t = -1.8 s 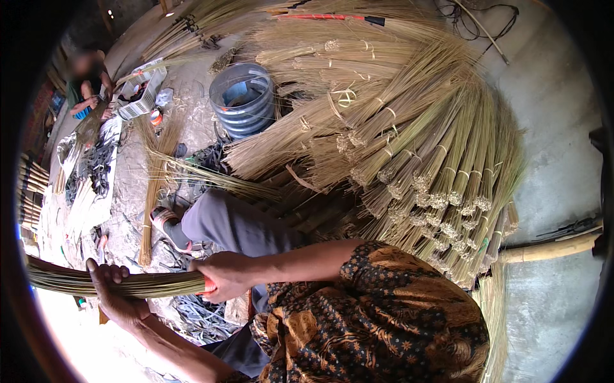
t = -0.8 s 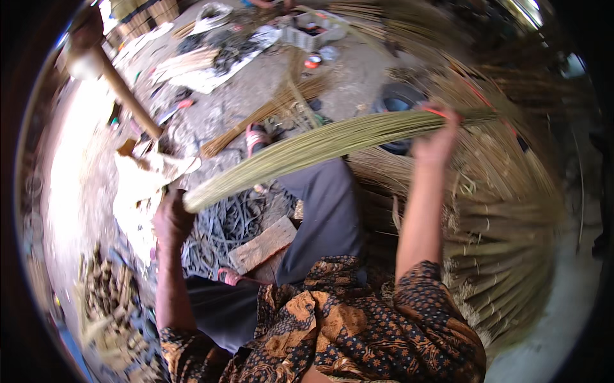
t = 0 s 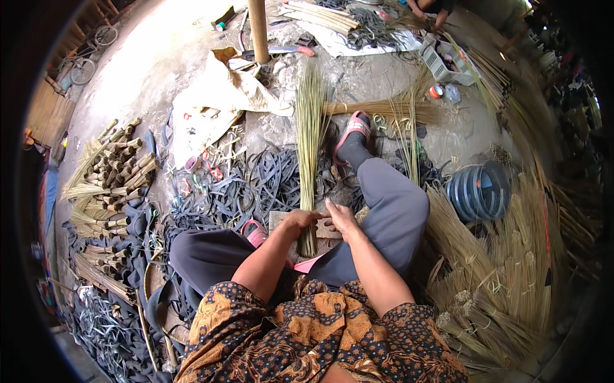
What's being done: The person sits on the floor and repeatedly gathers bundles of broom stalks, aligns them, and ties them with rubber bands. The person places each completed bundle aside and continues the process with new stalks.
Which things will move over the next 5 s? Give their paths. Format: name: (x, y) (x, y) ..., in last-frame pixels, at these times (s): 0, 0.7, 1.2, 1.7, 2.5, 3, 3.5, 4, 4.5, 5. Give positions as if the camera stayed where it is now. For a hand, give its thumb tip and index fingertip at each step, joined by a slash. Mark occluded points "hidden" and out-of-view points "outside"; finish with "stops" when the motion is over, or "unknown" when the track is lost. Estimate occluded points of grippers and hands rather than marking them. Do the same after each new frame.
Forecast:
green broom stalk bundle: (308, 158) (315, 170) (315, 170) (313, 170) (304, 160) (289, 134) (270, 106) (385, 124) (290, 124) (325, 116)
green broom stalk bundle: hidden hidden hidden hidden (349, 146) (425, 157) (410, 135) stops
left hand: (324, 214)/(319, 219) (324, 217)/(324, 216) (318, 216)/(321, 217) (317, 216)/(320, 216) (314, 213)/(307, 218) (301, 193)/(293, 200) (291, 192)/(284, 188) (346, 206)/(339, 182) (308, 203)/(304, 191) (320, 210)/(315, 205)
right hand: (325, 198)/(323, 209) (321, 205)/(318, 207) (318, 208)/(317, 210) (318, 209)/(316, 210) (347, 193)/(351, 195) (427, 206)/(432, 204) (433, 189)/(443, 182) (342, 141)/(333, 135) (281, 190)/(278, 185) (297, 175)/(293, 171)

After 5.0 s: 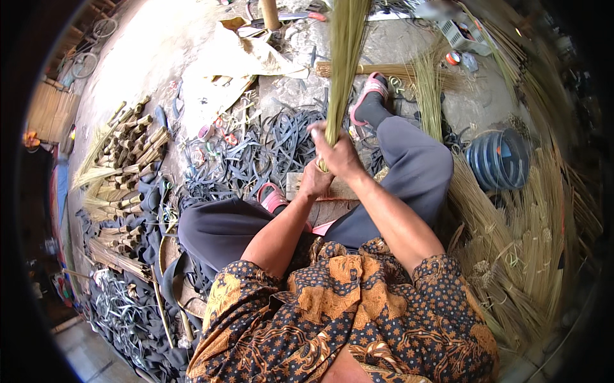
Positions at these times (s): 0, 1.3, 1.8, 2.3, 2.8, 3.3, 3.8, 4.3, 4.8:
green broom stalk bundle: (342, 72) (368, 30) (247, 56) (231, 72) (257, 54) (315, 57) (337, 67) (352, 44) (427, 69)
black rubber strip: hidden hidden hidden hidden (307, 138) (286, 97) (287, 112) (306, 128) (313, 157)
left hand: (338, 170)/(333, 165) (325, 157)/(318, 145) (254, 100)/(244, 102) (237, 108)/(229, 110) (243, 112)/(232, 113) (262, 115)/(250, 103) (281, 120)/(269, 96) (302, 137)/(293, 128) (326, 181)/(326, 172)
right hand: (315, 130)/(310, 127) (315, 90)/(312, 93) (315, 141)/(318, 143) (299, 154)/(307, 158) (307, 141)/(304, 139) (293, 119)/(287, 126) (294, 119)/(291, 134) (332, 144)/(339, 150) (328, 146)/(322, 139)

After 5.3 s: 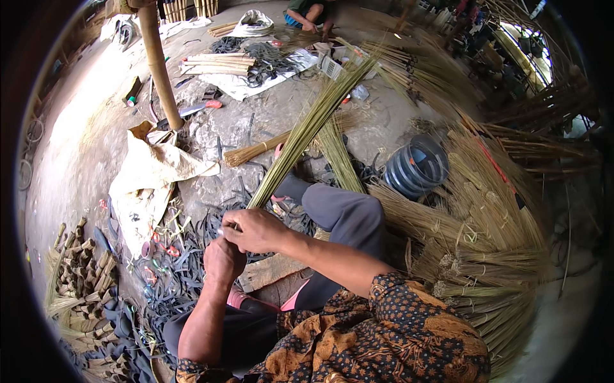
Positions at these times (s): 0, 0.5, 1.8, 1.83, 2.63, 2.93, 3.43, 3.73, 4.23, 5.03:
green broom stalk bundle: (299, 139) (271, 157) (262, 182) (260, 182) (259, 175) (249, 153) (231, 145) (292, 157) (282, 161) (202, 134)
black rubber strip: (244, 242) (239, 231) (245, 225) (246, 225) (247, 239) (239, 222) (231, 224) (253, 242) (241, 229) (213, 212)
left hand: (241, 244)/(235, 241) (237, 230)/(228, 229) (244, 231)/(238, 230) (243, 229)/(236, 229) (259, 261)/(263, 260) (248, 237)/(236, 227) (224, 218)/(230, 231) (256, 243)/(265, 248) (249, 238)/(237, 233) (216, 213)/(219, 207)
right hand: (223, 230)/(228, 227) (250, 246)/(255, 251) (246, 225)/(249, 234) (250, 227)/(253, 236) (259, 241)/(247, 237) (246, 230)/(241, 226) (281, 240)/(281, 246) (262, 219)/(254, 221) (236, 222)/(236, 214) (227, 221)/(228, 213)

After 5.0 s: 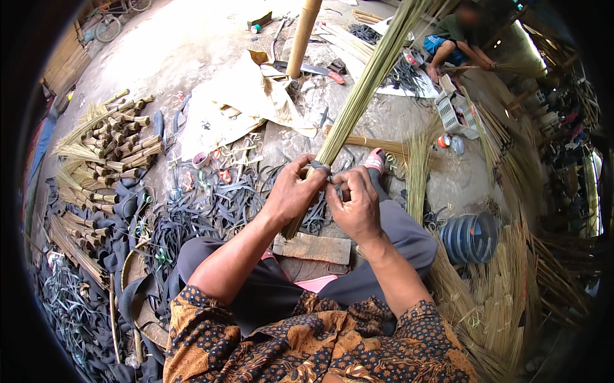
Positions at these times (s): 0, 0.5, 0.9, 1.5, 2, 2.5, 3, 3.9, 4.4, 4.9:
green broom stalk bundle: (357, 101) (359, 110) (285, 101) (304, 135) (272, 130) (43, 108) hidden hidden hidden hidden
green broom stalk bundle: (416, 180) (416, 180) (416, 180) (416, 180) (416, 180) (416, 180) (412, 200) (422, 186) (471, 168) (250, 83)
black rubber strip: (321, 169) (322, 174) (313, 199) (322, 228) hidden hidden hidden hidden hidden hidden
left hand: (324, 171)/(325, 168) (329, 179)/(325, 173) (330, 151)/(321, 145) (332, 180)/(321, 201) (302, 225)/(298, 221) (48, 147)/(51, 140) (171, 167)/(170, 168) (196, 172)/(193, 176) (357, 155)/(346, 146) (354, 137)/(351, 159)
right hand: (331, 185)/(339, 180) (340, 181)/(345, 173) (300, 227)/(312, 217) (340, 230)/(340, 216) (345, 232)/(343, 228) (374, 222)/(371, 213) (398, 239)/(420, 246) (408, 228)/(410, 230) (468, 190)/(470, 188) (319, 197)/(322, 184)

